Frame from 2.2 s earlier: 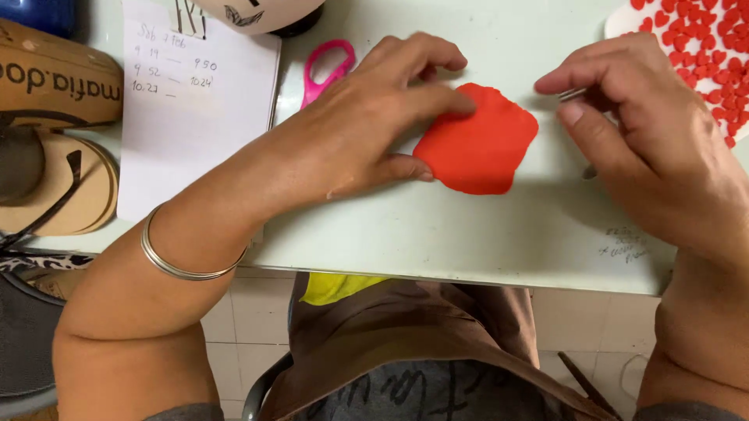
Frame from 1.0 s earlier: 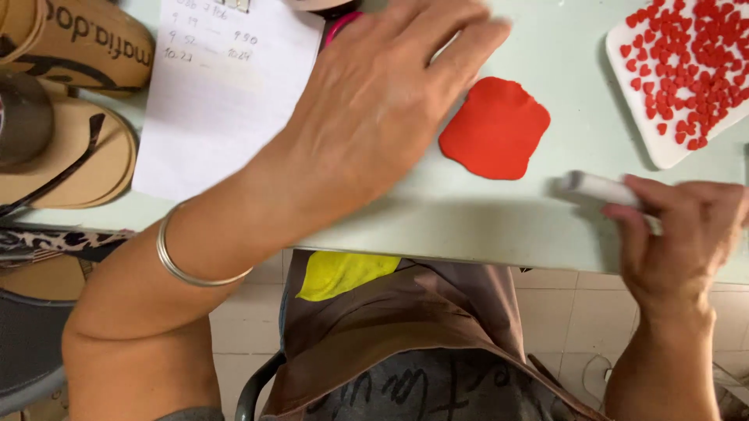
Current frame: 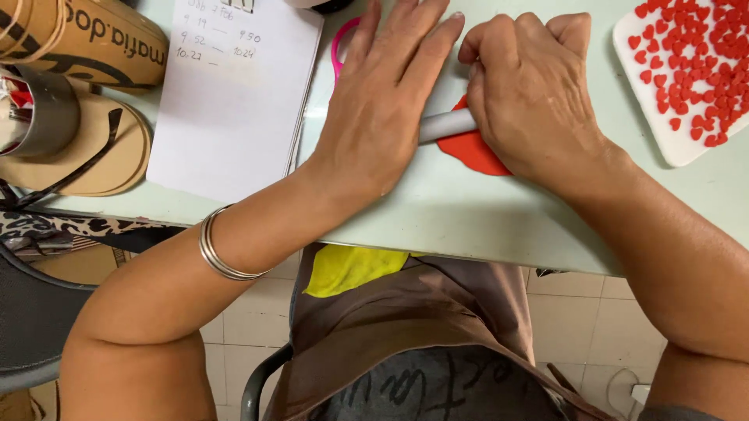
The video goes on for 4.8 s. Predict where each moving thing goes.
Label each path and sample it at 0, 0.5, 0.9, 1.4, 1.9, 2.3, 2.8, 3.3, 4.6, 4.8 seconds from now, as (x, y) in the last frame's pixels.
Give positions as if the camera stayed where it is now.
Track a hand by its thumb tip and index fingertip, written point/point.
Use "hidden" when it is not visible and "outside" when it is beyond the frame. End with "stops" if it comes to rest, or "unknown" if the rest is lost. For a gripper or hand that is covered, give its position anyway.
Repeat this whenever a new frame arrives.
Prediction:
flat red clay sheet: (480, 143) (480, 143) (480, 143) (480, 143) (480, 143) (497, 126) (499, 131) (524, 139) (559, 6) (509, 114)
grey tube rolling pin: (466, 120) (479, 134) (485, 170) (500, 109) (513, 43) outside stops
left hand: (431, 70)/(460, 25) (439, 157)/(452, 106) (430, 194)/(458, 141) (449, 80)/(442, 85) (511, 39)/(427, 64) (479, 98)/(458, 83) (478, 115)/(464, 88) (541, 121)/(549, 102) (527, 68)/(522, 58) (474, 146)/(470, 139)
right hand: (493, 62)/(478, 53) (502, 91)/(487, 90) (472, 181)/(503, 163) (506, 155)/(521, 93) (545, 8)/(571, 15) (502, 106)/(501, 46) (508, 71)/(496, 71) (554, 139)/(547, 123) outside outside

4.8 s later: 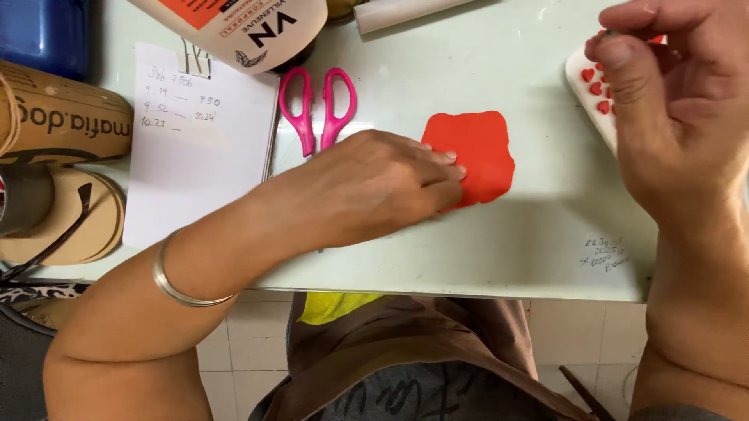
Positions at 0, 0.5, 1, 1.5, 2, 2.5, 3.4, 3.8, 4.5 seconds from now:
small metal heart cutter: (609, 36) (580, 55) (572, 64) (562, 72) (464, 139) (421, 163) (430, 157) (446, 136) (461, 115)
left hand: (434, 196)/(430, 190) (484, 261)/(513, 165) (483, 267)/(521, 225) (479, 282)/(514, 181) (472, 353)/(485, 325) (458, 340)/(437, 326) (443, 352)/(450, 339) (455, 332)/(474, 339) (469, 137)/(466, 100)
right hand: (616, 38)/(622, 21) (562, 55)/(589, 38) (561, 63)/(577, 53) (553, 71)/(560, 55) (479, 135)/(465, 131) (438, 165)/(427, 167) (440, 164)/(443, 159) (460, 139)/(461, 130) (491, 75)/(483, 70)

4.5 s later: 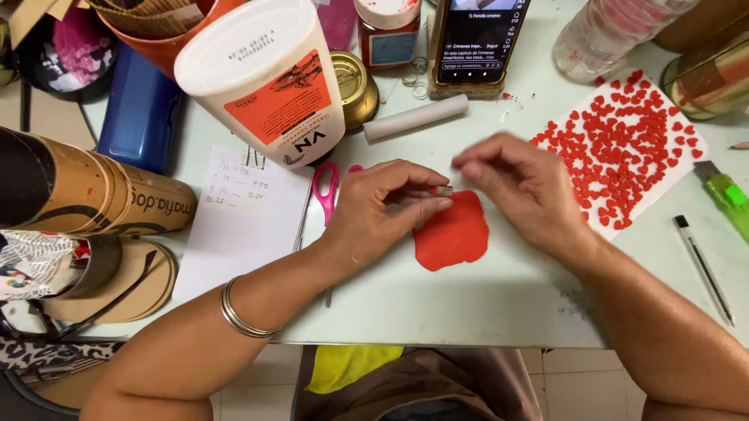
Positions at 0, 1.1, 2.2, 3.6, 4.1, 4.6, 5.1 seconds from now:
small metal heart cutter: (442, 191) (436, 181) (449, 186) hidden (458, 247) (459, 218) (455, 196)
left hand: (449, 205)/(445, 181) (442, 194)/(437, 181) (438, 195)/(447, 181) unknown
right hand: (461, 165)/(455, 161) (464, 153)/(483, 81) (462, 188)/(450, 172) (527, 336)/(534, 331) (456, 268)/(475, 232) (461, 228)/(473, 200) (462, 202)/(465, 181)

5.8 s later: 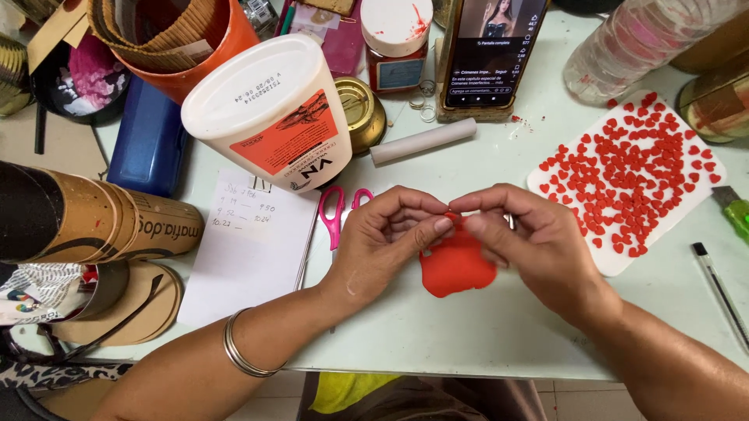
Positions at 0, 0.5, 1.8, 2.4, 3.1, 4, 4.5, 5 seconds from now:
small metal heart cutter: (510, 222) (521, 229) hidden hidden (445, 233) (418, 241) (449, 227) (463, 215)
tiny red clay heart: (453, 218) (452, 221) (562, 167) hidden hidden hidden hidden hidden
left hand: (443, 227)/(442, 212) (444, 229)/(452, 217) (462, 251)/(461, 245) (458, 238)/(457, 233) (414, 190)/(414, 179) (411, 192)/(413, 180) (414, 196)/(420, 186) (449, 234)/(453, 206)
right hand: (471, 220)/(455, 210) (461, 225)/(460, 216) (571, 167)/(566, 172) (561, 163)/(560, 158) (448, 231)/(442, 222) (440, 245)/(426, 248) (455, 227)/(468, 205) (472, 219)/(468, 201)

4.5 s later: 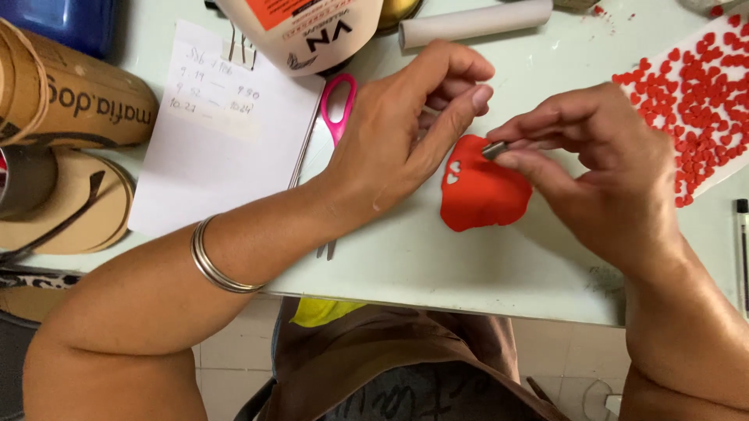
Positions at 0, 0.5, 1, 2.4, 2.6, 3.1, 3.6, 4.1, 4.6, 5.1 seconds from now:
small metal heart cutter: (494, 150) (519, 136) (532, 130) hidden hidden (608, 107) (471, 141) (458, 153) (466, 152) (516, 129)
tiny red clay heart: hidden (513, 143) hidden (668, 62) (656, 64) hidden hidden hidden hidden hidden
left hand: (479, 98)/(484, 84) (512, 159)/(533, 119) (503, 150)/(522, 132) (511, 155)/(539, 144) (512, 145)/(537, 135) (464, 93)/(483, 79) (459, 90)/(471, 89) (464, 94)/(479, 89) (483, 97)/(491, 84) (516, 161)/(530, 116)
right hand: (501, 151)/(528, 124) (530, 143)/(528, 117) (549, 127)/(524, 114) (681, 63)/(685, 70) (667, 65)/(673, 69) (610, 115)/(606, 91) (484, 143)/(475, 146) (482, 157)/(464, 154) (490, 147)/(478, 148) (528, 135)/(522, 116)

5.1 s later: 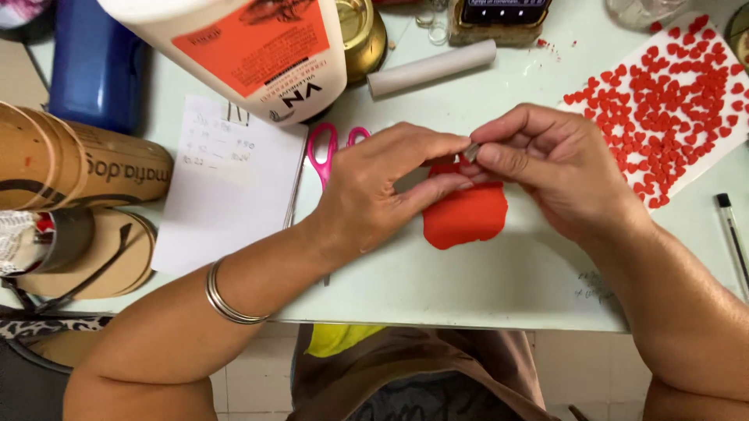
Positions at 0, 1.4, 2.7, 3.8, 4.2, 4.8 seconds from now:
small metal heart cutter: (472, 152) hidden (511, 139) hidden hidden hidden
tiny red clay heart: hidden hidden (454, 148) (496, 162) (573, 145) (562, 145)
left hand: (463, 180)/(465, 143) (409, 343)/(421, 360) (446, 159)/(456, 130) (447, 164)/(450, 150) (453, 163)/(454, 152) (456, 173)/(459, 161)
right hand: (482, 156)/(476, 141) (537, 226)/(530, 214) (527, 135)/(495, 122) (502, 163)/(497, 156) (584, 148)/(580, 145) (571, 146)/(568, 151)

